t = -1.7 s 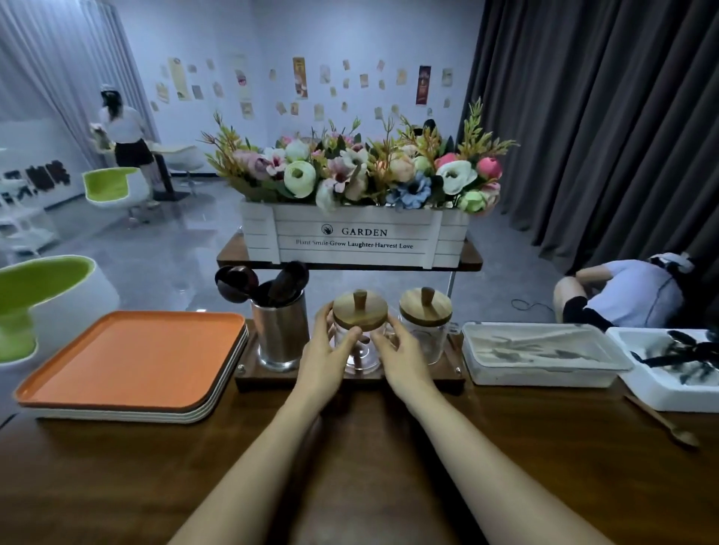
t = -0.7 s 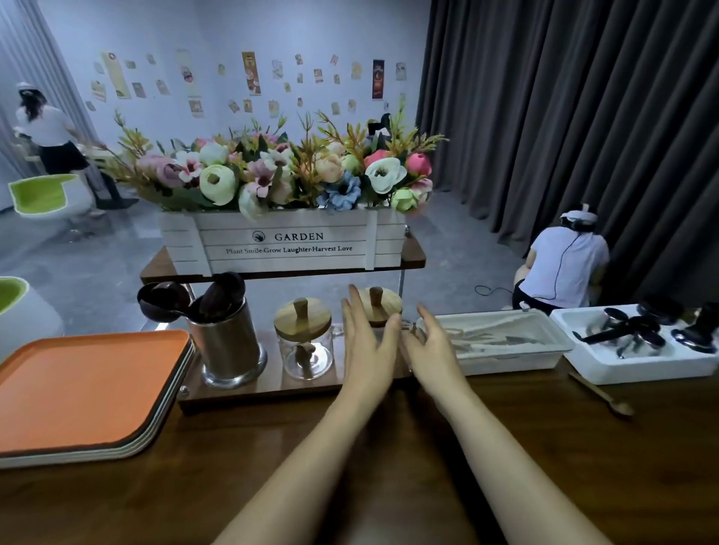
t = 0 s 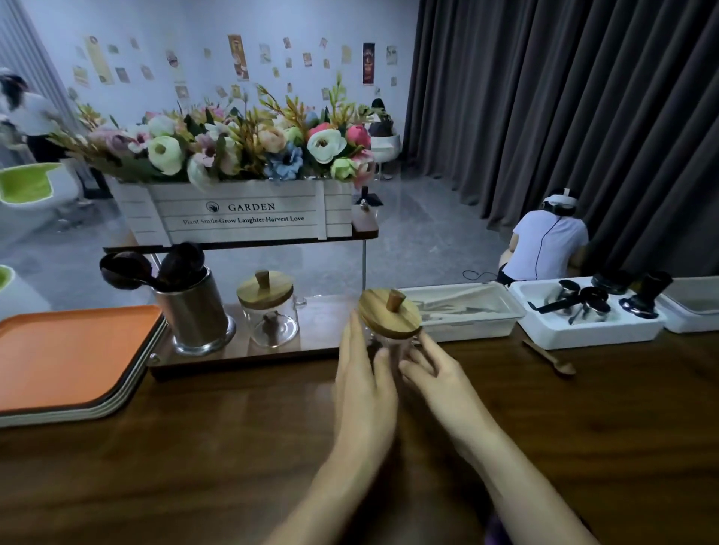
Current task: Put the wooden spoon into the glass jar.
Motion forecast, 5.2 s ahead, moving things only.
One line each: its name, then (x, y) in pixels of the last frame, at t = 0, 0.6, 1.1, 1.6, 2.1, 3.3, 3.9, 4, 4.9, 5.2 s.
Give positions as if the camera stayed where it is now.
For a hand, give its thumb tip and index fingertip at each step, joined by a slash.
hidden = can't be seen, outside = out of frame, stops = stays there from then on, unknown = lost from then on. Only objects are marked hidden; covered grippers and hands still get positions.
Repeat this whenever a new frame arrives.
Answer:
clear glass jar: (390, 345) (545, 443) (532, 442) (536, 440) (508, 432) (518, 430) (527, 429) stops
round wooden lid with knob: (390, 312) (525, 396) (518, 395) (517, 392) (527, 403) (520, 406) (520, 406) (520, 406) (524, 397) (519, 393)
small wooden spoon: (553, 361) (553, 361) (553, 361) (553, 361) (553, 361) hidden (545, 375) (537, 397) (528, 439) (526, 441)
left hand: (379, 348)/(353, 304) (571, 458)/(514, 408) (572, 436)/(506, 388) (578, 435)/(510, 389) (557, 449)/(479, 403) (571, 449)/(491, 398) (579, 447)/(498, 394) (583, 449)/(497, 393) stops
right hand: (402, 368)/(398, 326) (579, 459)/(582, 411) (551, 409)/(537, 379) (554, 391)/(552, 387) (559, 401)/(558, 394) (589, 357)/(558, 343) (555, 361)/(553, 333) (548, 366)/(546, 352) (554, 404)/(550, 381) (552, 402)/(551, 384)

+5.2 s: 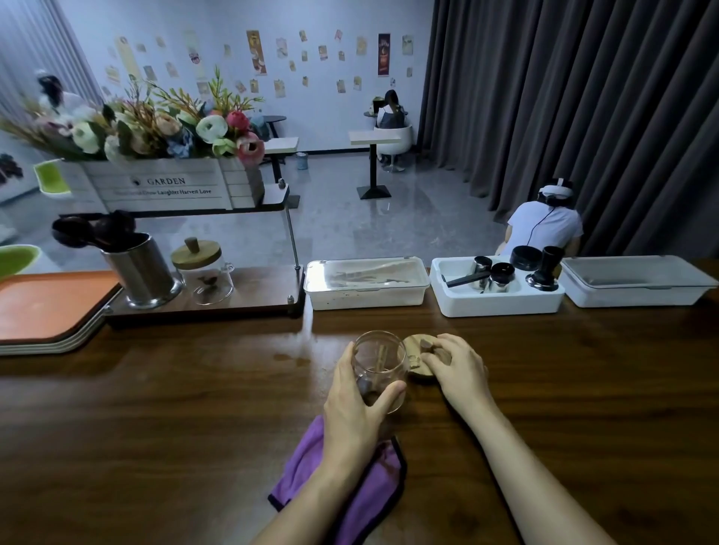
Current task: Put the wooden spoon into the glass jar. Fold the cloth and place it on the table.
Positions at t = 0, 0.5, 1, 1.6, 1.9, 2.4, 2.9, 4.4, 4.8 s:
clear glass jar: (379, 371) (379, 380) (384, 390) (385, 390) (347, 367) (254, 279) (258, 276) (264, 276) (264, 276)
round wooden lid with knob: (421, 355) (378, 342) (381, 347) (381, 351) (346, 332) (257, 252) stops
small wooden spoon: (375, 379) (373, 387) (380, 393) (382, 397) (346, 376) (293, 316) (255, 274) (264, 281) (264, 281)
purple cloth with black trim: (342, 478) (342, 478) (342, 478) (342, 478) (342, 478) (342, 478) hidden (384, 415) (395, 388)
left hand: (404, 383)/(357, 342) (403, 386)/(361, 345) (376, 359)/(364, 329) (373, 376)/(352, 335) (342, 357)/(316, 319) (252, 273)/(236, 246) (251, 273)/(235, 239) (361, 389)/(356, 394) (380, 402)/(382, 400)
right hand: (426, 356)/(433, 343) (383, 344)/(376, 330) (389, 350)/(388, 325) (394, 387)/(417, 339) (355, 361)/(375, 322) (266, 271)/(264, 252) (265, 266)/(279, 249) (401, 386)/(396, 385) (427, 411)/(415, 395)

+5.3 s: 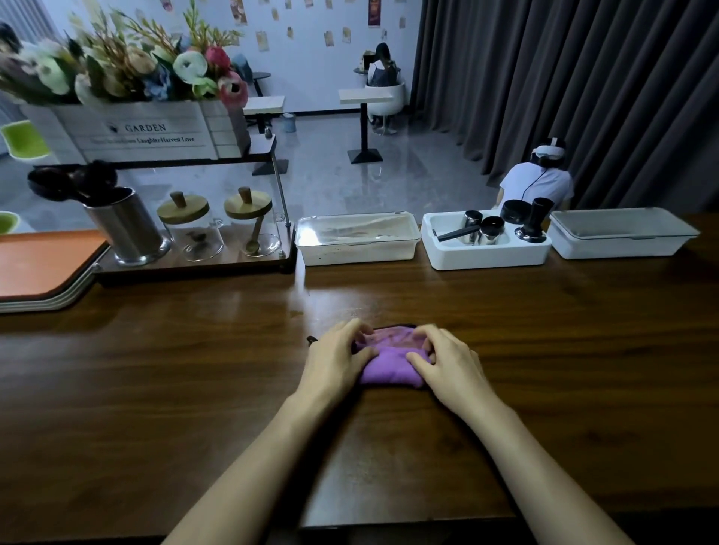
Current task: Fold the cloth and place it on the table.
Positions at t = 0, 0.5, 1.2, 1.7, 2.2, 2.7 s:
purple cloth with black trim: (389, 356) (388, 350) (387, 332) (373, 284) (369, 279) (368, 277)
left hand: (376, 348)/(371, 336) (381, 367)/(374, 347) (372, 324)/(369, 321) (354, 292)/(354, 274) (358, 288)/(349, 265) (364, 293)/(358, 272)
right hand: (408, 350)/(414, 342) (405, 365)/(401, 352) (409, 340)/(396, 318) (392, 286)/(384, 273) (386, 283)/(383, 267) (387, 282)/(383, 266)

